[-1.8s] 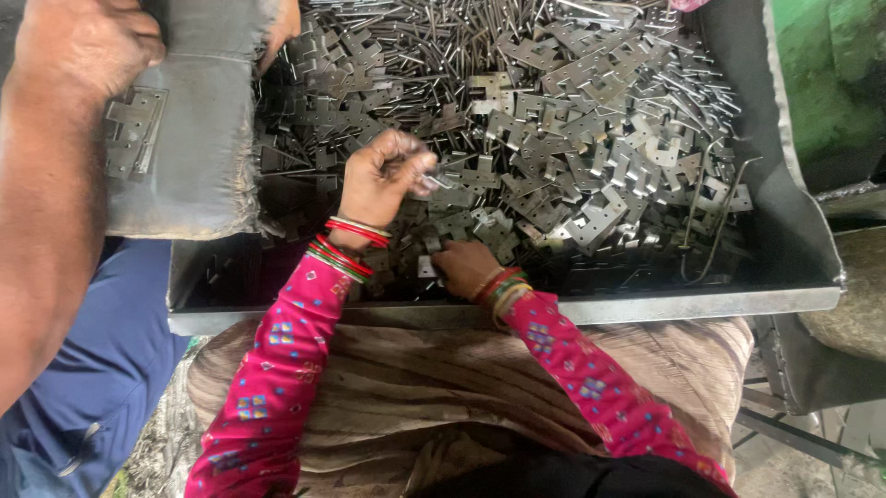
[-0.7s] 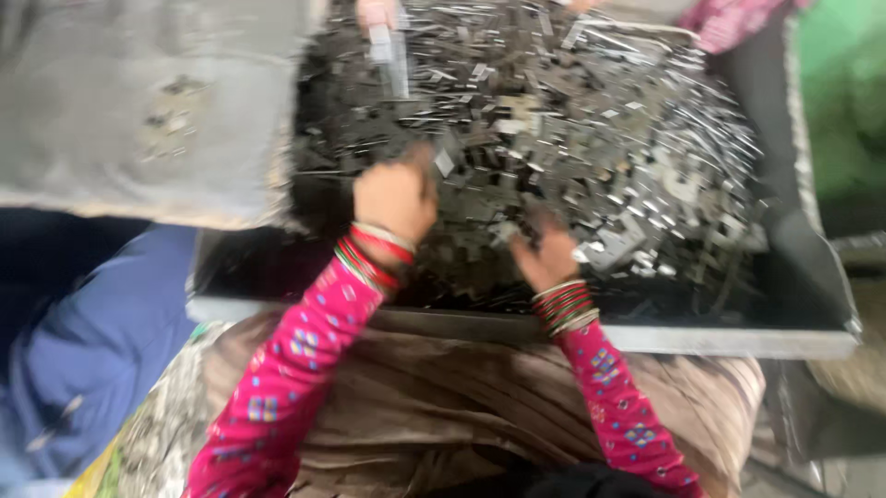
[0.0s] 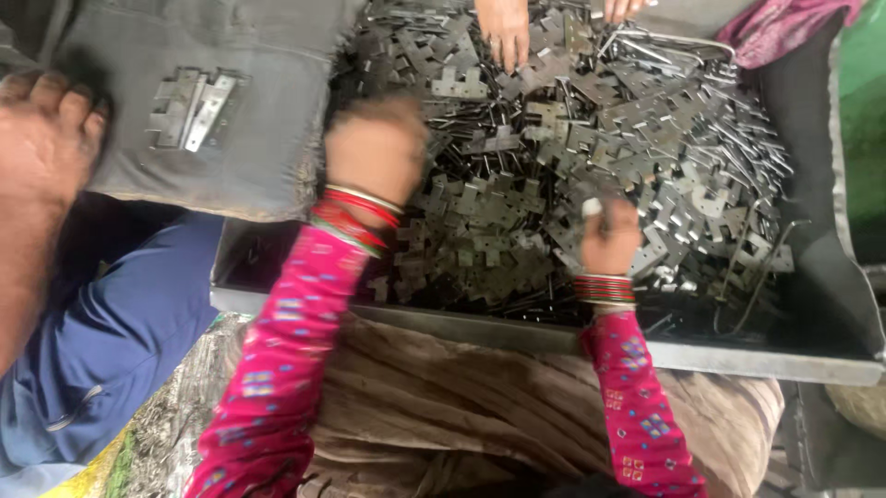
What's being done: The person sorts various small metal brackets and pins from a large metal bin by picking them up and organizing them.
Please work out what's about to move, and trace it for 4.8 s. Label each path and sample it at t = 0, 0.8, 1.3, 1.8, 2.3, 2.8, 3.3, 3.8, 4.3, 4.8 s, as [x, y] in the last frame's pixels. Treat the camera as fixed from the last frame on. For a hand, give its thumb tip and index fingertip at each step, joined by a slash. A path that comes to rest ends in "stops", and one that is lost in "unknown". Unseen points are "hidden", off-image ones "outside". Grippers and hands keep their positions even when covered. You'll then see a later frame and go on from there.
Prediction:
notched steel hinge leaf: hidden [507, 215] [487, 185] [277, 55] [226, 82] [174, 108] stops
notched steel hinge leaf: [598, 201] [590, 228] [585, 246] [458, 204] [314, 156] [149, 102] stops
notched steel hinge leaf: hidden hidden hidden hidden hidden hidden [503, 160] [527, 229] [464, 165] [487, 189]
notched steel hinge leaf: hidden hidden hidden hidden hidden [603, 199] [556, 186] [534, 231] [504, 216] [581, 242]
left hand: [401, 140]/[399, 134] [503, 215]/[508, 190] [490, 171]/[495, 163] [266, 85]/[267, 84] [469, 172]/[471, 147] [513, 215]/[511, 215] [453, 140]/[480, 169] [533, 251]/[519, 217] [450, 169]/[461, 161] [478, 192]/[483, 180]
right hand: [589, 217]/[598, 202] [515, 199]/[511, 184] [596, 223]/[580, 216] [546, 245]/[566, 220] [554, 251]/[581, 225] [594, 192]/[583, 197] [540, 183]/[554, 182] [552, 219]/[525, 223] [522, 214]/[518, 195] [601, 220]/[591, 217]

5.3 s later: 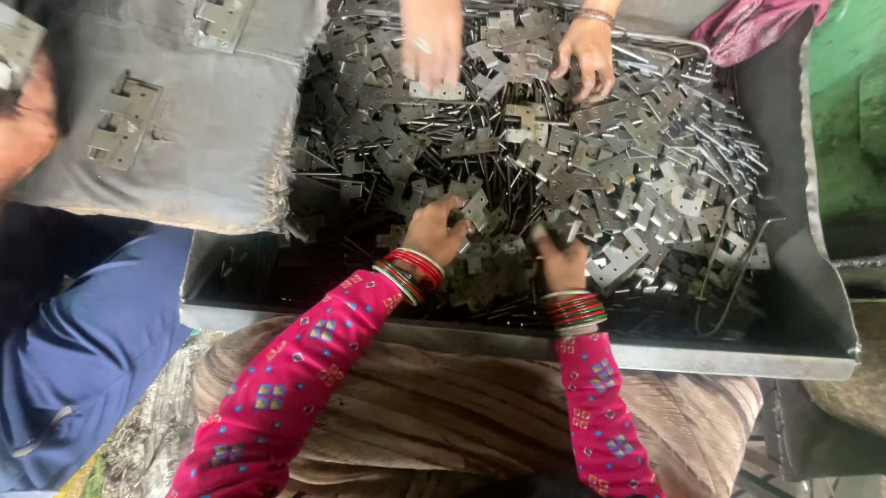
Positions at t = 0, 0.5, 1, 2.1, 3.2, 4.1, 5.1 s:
notched steel hinge leaf: [473, 213] [447, 166] [484, 209] [140, 133] [140, 133] hidden hidden
notched steel hinge leaf: hidden [448, 222] [529, 246] [110, 125] [110, 125] hidden hidden
notched steel hinge leaf: hidden hidden hidden hidden [476, 190] [493, 202] [171, 132]
notched steel hinge leaf: hidden hidden hidden [638, 215] hidden hidden [146, 131]
left hand: [467, 222]/[463, 204] [435, 174]/[430, 157] [493, 219]/[477, 197] [433, 194]/[423, 187] [453, 201]/[465, 195] [471, 212]/[473, 204] [464, 235]/[445, 226]
right hand: [539, 231]/[539, 226] [466, 235]/[461, 228] [542, 224]/[512, 218] [636, 232]/[640, 219] [492, 212]/[503, 189] [521, 244]/[518, 224] [617, 247]/[613, 230]

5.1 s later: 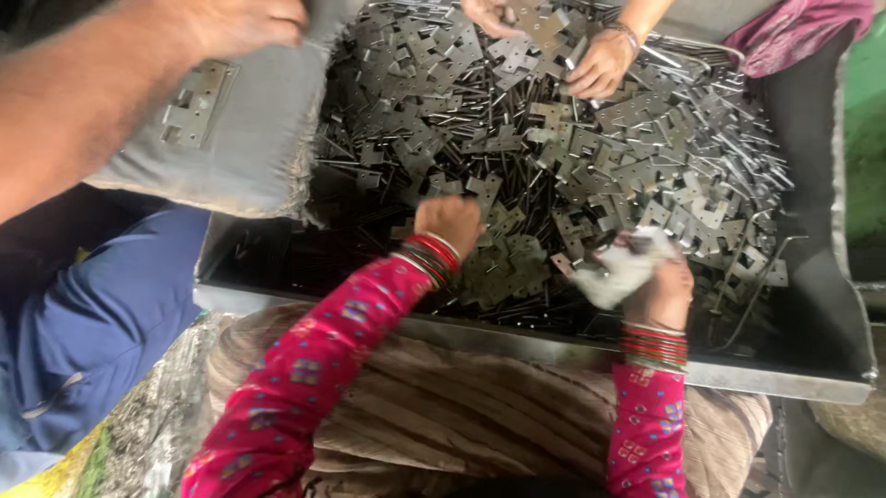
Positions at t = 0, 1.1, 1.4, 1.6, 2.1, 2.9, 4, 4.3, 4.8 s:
notched steel hinge leaf: hidden [450, 147] [530, 243] [489, 161] [211, 77] [194, 104] hidden hidden hidden
notched steel hinge leaf: [623, 267] [632, 235] [536, 248] [501, 234] [398, 192] [171, 99] hidden hidden hidden
notched steel hinge leaf: hidden hidden hidden hidden [483, 203] [509, 218] [525, 211] [503, 164] [177, 74]
notched steel hinge leaf: hidden hidden hidden hidden [657, 248] [597, 201] [582, 250] hidden hidden
left hand: [486, 230]/[468, 220] [437, 127]/[455, 124] [538, 268]/[524, 222] [467, 201]/[457, 203] [211, 94]/[159, 48] [495, 232]/[499, 223] [539, 216]/[527, 188] [482, 191]/[481, 174] [163, 91]/[146, 82]
right hand: [643, 253]/[639, 235] [660, 215]/[646, 217] [556, 236]/[534, 242] [564, 241]/[560, 230] [631, 265]/[659, 256] [573, 196]/[576, 197] [586, 235]/[567, 231] [548, 242]/[549, 227] [556, 243]/[579, 226]

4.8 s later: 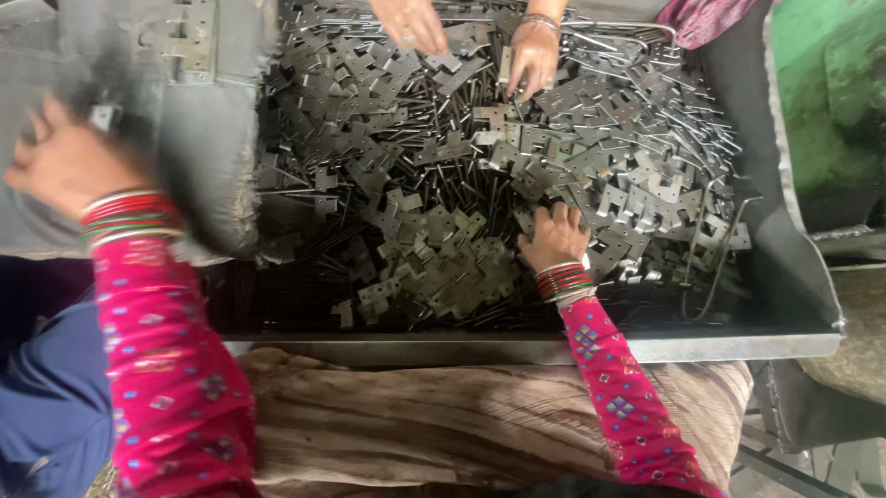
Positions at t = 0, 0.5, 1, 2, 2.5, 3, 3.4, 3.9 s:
notched steel hinge leaf: [100, 122] [101, 154] [101, 154] hidden hidden hidden hidden hidden
notched steel hinge leaf: hidden hidden hidden [450, 171] [178, 96] [159, 126] stops
notched steel hinge leaf: hidden [568, 218] [542, 183] hidden hidden [124, 125] stops
notched steel hinge leaf: hidden hidden hidden hidden hidden [460, 227] [461, 227] [457, 264]
notched steel hinge leaf: hidden hidden hidden hidden [590, 268] [634, 286] [544, 194] [515, 179]
left hand: [89, 140]/[68, 133] [437, 225]/[439, 214] [429, 211]/[426, 206] [429, 194]/[432, 174] [168, 119]/[155, 109] [431, 255]/[432, 260] [450, 239]/[441, 231] [463, 236]/[466, 224]
right hand: [520, 241]/[540, 221] [577, 203]/[566, 180] [518, 180]/[530, 169] [525, 273]/[538, 251] [632, 261]/[636, 245] [663, 260]/[653, 243] [523, 194]/[531, 191] [503, 183]/[520, 175]

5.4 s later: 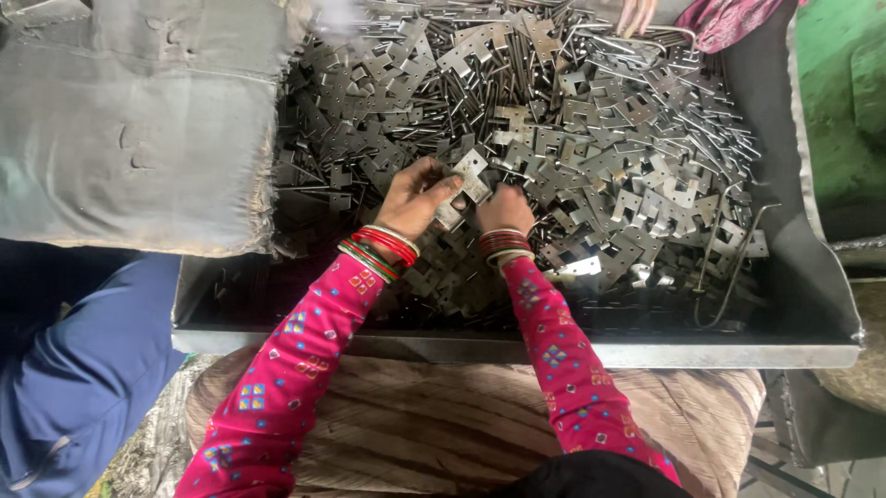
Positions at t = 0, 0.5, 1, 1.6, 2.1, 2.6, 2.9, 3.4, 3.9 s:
notched steel hinge leaf: [462, 187] [471, 189] [382, 129] [152, 138] hidden hidden hidden hidden hidden
notched steel hinge leaf: hidden [570, 236] [382, 194] [130, 139] hidden hidden hidden hidden hidden
notched steel hinge leaf: hidden hidden hidden hidden [513, 262] [498, 250] [495, 224] [493, 195] [473, 176]
notched steel hinge leaf: hidden hidden hidden [587, 252] [653, 266] [598, 246] [576, 239] [642, 253] hidden
left hand: [457, 183]/[455, 180] [468, 178]/[466, 173] [358, 166]/[360, 149] [363, 156]/[346, 143] [495, 277]/[497, 267] [496, 248]/[494, 226] [467, 213]/[477, 190] [461, 208]/[482, 177] [434, 222]/[427, 218]
right hand: [485, 197]/[498, 193] [613, 199]/[590, 209] [525, 258]/[540, 239] [577, 238]/[582, 226] [671, 254]/[653, 230] [567, 276]/[563, 251] [575, 253]/[577, 237] [662, 229]/[656, 224] [540, 256]/[532, 240]

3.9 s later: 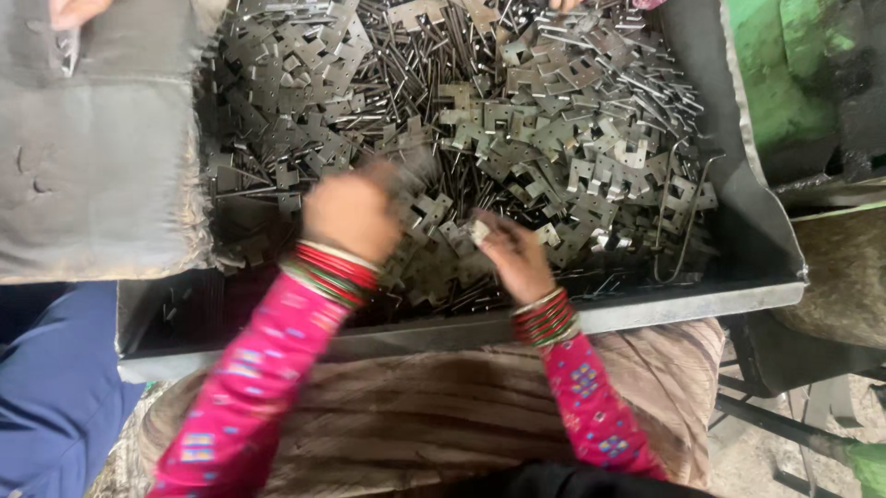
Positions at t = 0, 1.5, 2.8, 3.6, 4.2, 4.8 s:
notched steel hinge leaf: [408, 159] [64, 169] hidden hidden hidden hidden
notched steel hinge leaf: hidden [458, 230] [476, 218] [55, 150] stops
notched steel hinge leaf: hidden [503, 234] hidden [20, 155] stops
notched steel hinge leaf: hidden hidden hidden hidden [428, 215] [404, 155]
notched steel hinge leaf: hidden hidden hidden [596, 219] [545, 215] [575, 243]
left hand: [380, 211]/[372, 208] [451, 247]/[455, 227] [462, 237]/[467, 218] [255, 149]/[242, 140] [447, 262]/[435, 235] [394, 181]/[395, 143]
right hand: [492, 234]/[484, 219] [509, 249]/[512, 233] [499, 227]/[485, 222] [579, 225]/[585, 214] [525, 216]/[540, 212] [606, 204]/[581, 210]

